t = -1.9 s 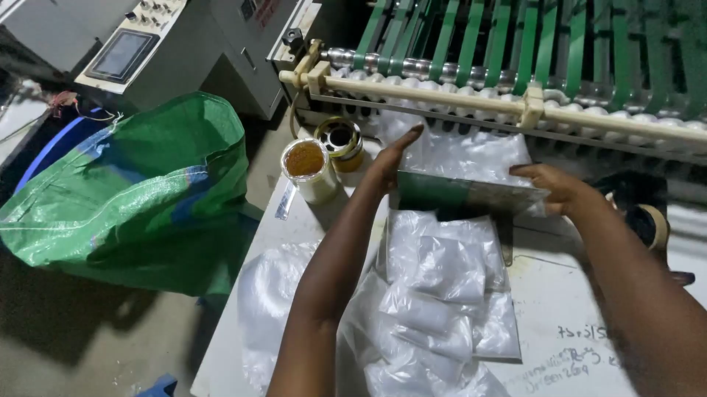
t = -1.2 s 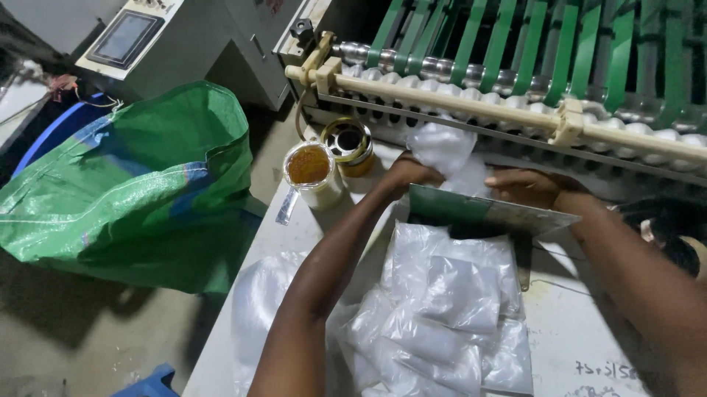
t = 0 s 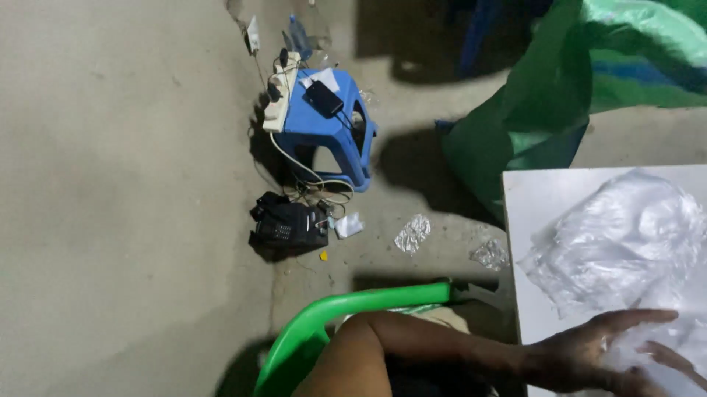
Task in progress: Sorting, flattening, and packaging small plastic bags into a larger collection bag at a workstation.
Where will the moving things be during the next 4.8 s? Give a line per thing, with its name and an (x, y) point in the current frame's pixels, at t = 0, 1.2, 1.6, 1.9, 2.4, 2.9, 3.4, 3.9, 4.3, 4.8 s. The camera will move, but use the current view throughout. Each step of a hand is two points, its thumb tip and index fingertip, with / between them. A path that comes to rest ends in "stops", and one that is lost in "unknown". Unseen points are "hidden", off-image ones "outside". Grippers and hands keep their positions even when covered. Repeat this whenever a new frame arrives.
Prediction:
loose bunch of clear plastic bags: (652, 353) outside hidden hidden hidden hidden hidden hidden hidden hidden
small packet of plastic bags: hidden hidden outside outside outside outside outside outside (531, 339) outside
small packet of plastic bags: hidden hidden (597, 378) (597, 378) (597, 378) (597, 378) (592, 377) outside (494, 349) (575, 369)
left hand: (638, 374)/(662, 305) outside (688, 124)/(695, 103) outside outside outside (609, 362)/(600, 357) outside/(592, 373) (543, 357)/(544, 336) outside

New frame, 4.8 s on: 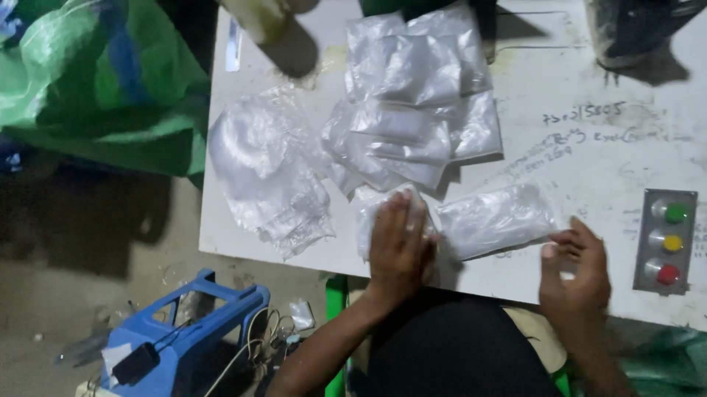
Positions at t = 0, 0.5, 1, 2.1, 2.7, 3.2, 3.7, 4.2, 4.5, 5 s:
small packet of plastic bags: (495, 221) (510, 205) (513, 239) (503, 245) (499, 267) (495, 271) (484, 205) (480, 196) (485, 233) (383, 229)
left hand: (435, 236)/(422, 207) (501, 235)/(503, 198) (485, 221)/(494, 210) (484, 229)/(481, 209) (481, 243)/(491, 235) (497, 255)/(485, 248) (481, 221)/(480, 213) (503, 215)/(501, 212) (484, 222)/(480, 219) (394, 243)/(357, 234)
right hand: (542, 249)/(567, 218) (503, 212)/(529, 169) (513, 224)/(512, 202) (524, 243)/(513, 221) (513, 250)/(507, 225) (508, 258)/(512, 260) outside/(665, 1) (556, 164)/(553, 177) (490, 230)/(492, 206) (393, 246)/(402, 221)

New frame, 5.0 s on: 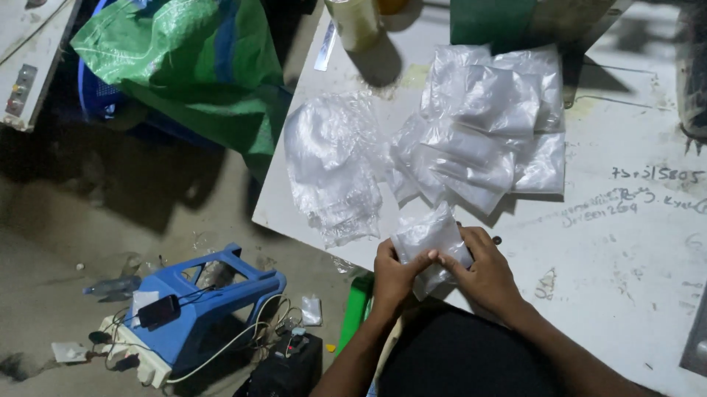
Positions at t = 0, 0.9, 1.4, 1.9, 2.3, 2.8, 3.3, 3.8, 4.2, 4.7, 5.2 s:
small packet of plastic bags: (431, 240) (437, 273) (509, 253) hidden hidden hidden hidden hidden hidden hidden hidden
bunch of plastic bag packets: (484, 132) (533, 163) (546, 281) outside hidden hidden hidden hidden hidden hidden hidden
small packet of plastic bags: (538, 163) (538, 163) (538, 163) (538, 163) (557, 157) (488, 283) (561, 142) (602, 125) (546, 177) (637, 326) hidden
small packet of plastic bags: (534, 79) (534, 79) (534, 79) (534, 79) (534, 79) (525, 95) (568, 121) hidden hidden hidden hidden
small packet of plastic bags: (453, 72) (453, 72) (453, 72) (453, 72) (453, 72) (453, 72) (461, 91) (486, 96) (530, 175) hidden hidden
small packet of plastic bags: hidden (440, 172) (440, 172) (440, 172) (440, 172) (440, 172) (440, 172) (440, 172) (440, 172) (440, 172) (468, 218)
left hand: (441, 255)/(402, 241) (425, 287)/(439, 215) (534, 287)/(510, 227) (652, 321)/(644, 265) (540, 191)/(554, 160) (474, 272)/(481, 252) (460, 82)/(431, 72) (496, 104)/(466, 85) (559, 177)/(532, 158) (506, 278)/(530, 258) (487, 217)/(487, 213)
right hand: (439, 258)/(451, 237) (531, 208)/(531, 166) (509, 307)/(534, 278) (598, 355)/(615, 352) outside (571, 119)/(577, 115) (537, 163)/(582, 149) (587, 142)/(599, 125) (534, 200)/(535, 176) (645, 310)/(647, 292) outside

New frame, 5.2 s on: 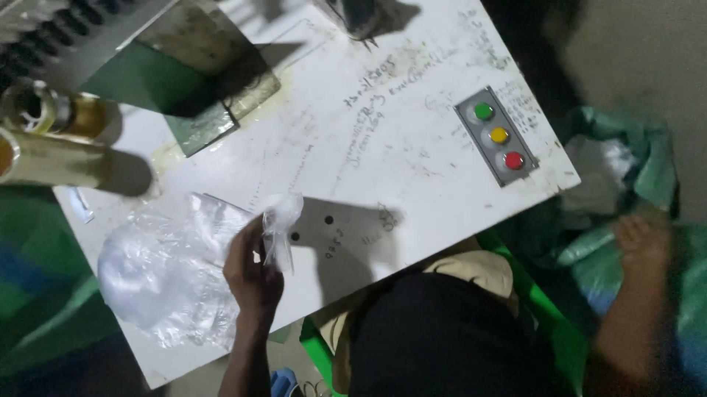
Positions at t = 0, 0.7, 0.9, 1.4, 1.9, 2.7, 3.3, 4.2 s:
small packet of plastic bags: (281, 229) (351, 205) (331, 207) (330, 212) (371, 245) (346, 239) (376, 248) (266, 240)
left hand: (269, 228)/(270, 223) (378, 236)/(356, 205) (396, 238)/(366, 199) (305, 229)/(298, 219) (343, 243)/(327, 225) (288, 230)/(280, 233) (353, 239)/(346, 233) (270, 259)/(265, 262)
right hand: (668, 284)/(635, 229) (358, 244)/(334, 229) (347, 241)/(326, 230) (328, 217)/(314, 214) (356, 226)/(347, 211) (351, 224)/(340, 220) (362, 227)/(350, 222) outside

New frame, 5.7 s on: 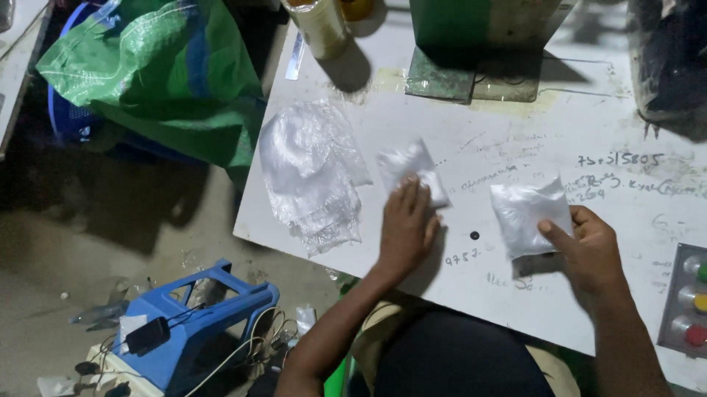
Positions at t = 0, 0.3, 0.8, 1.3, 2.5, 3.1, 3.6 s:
small packet of plastic bags: (531, 216) (469, 213) (547, 289) hidden hidden hidden hidden
small packet of plastic bags: (412, 174) (458, 228) (542, 315) hidden hidden hidden hidden
green woven collection sack: hidden hidden outside outside outside (699, 366) outside
left hand: (437, 213)/(428, 185) (454, 228)/(426, 208) (543, 294)/(537, 263) (633, 294)/(615, 285) (678, 279)/(655, 284) (659, 280)/(639, 280) (615, 272)/(610, 267)
right hand: (536, 219)/(543, 211) (477, 228)/(497, 217) (545, 309)/(557, 290) outside (699, 331)/(690, 327) (652, 341)/(659, 342) outside

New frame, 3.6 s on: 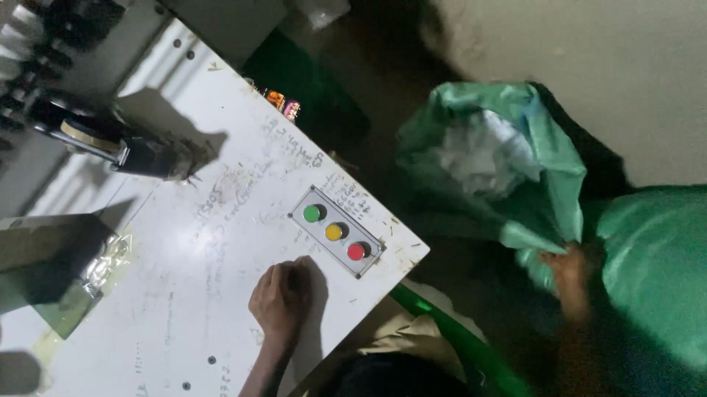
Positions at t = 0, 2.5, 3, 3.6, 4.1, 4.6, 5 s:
left hand: (300, 270)/(294, 272) outside (73, 326)/(32, 321) (88, 316)/(51, 300) (217, 224)/(215, 238) (219, 227)/(214, 236) (211, 205)/(207, 231)

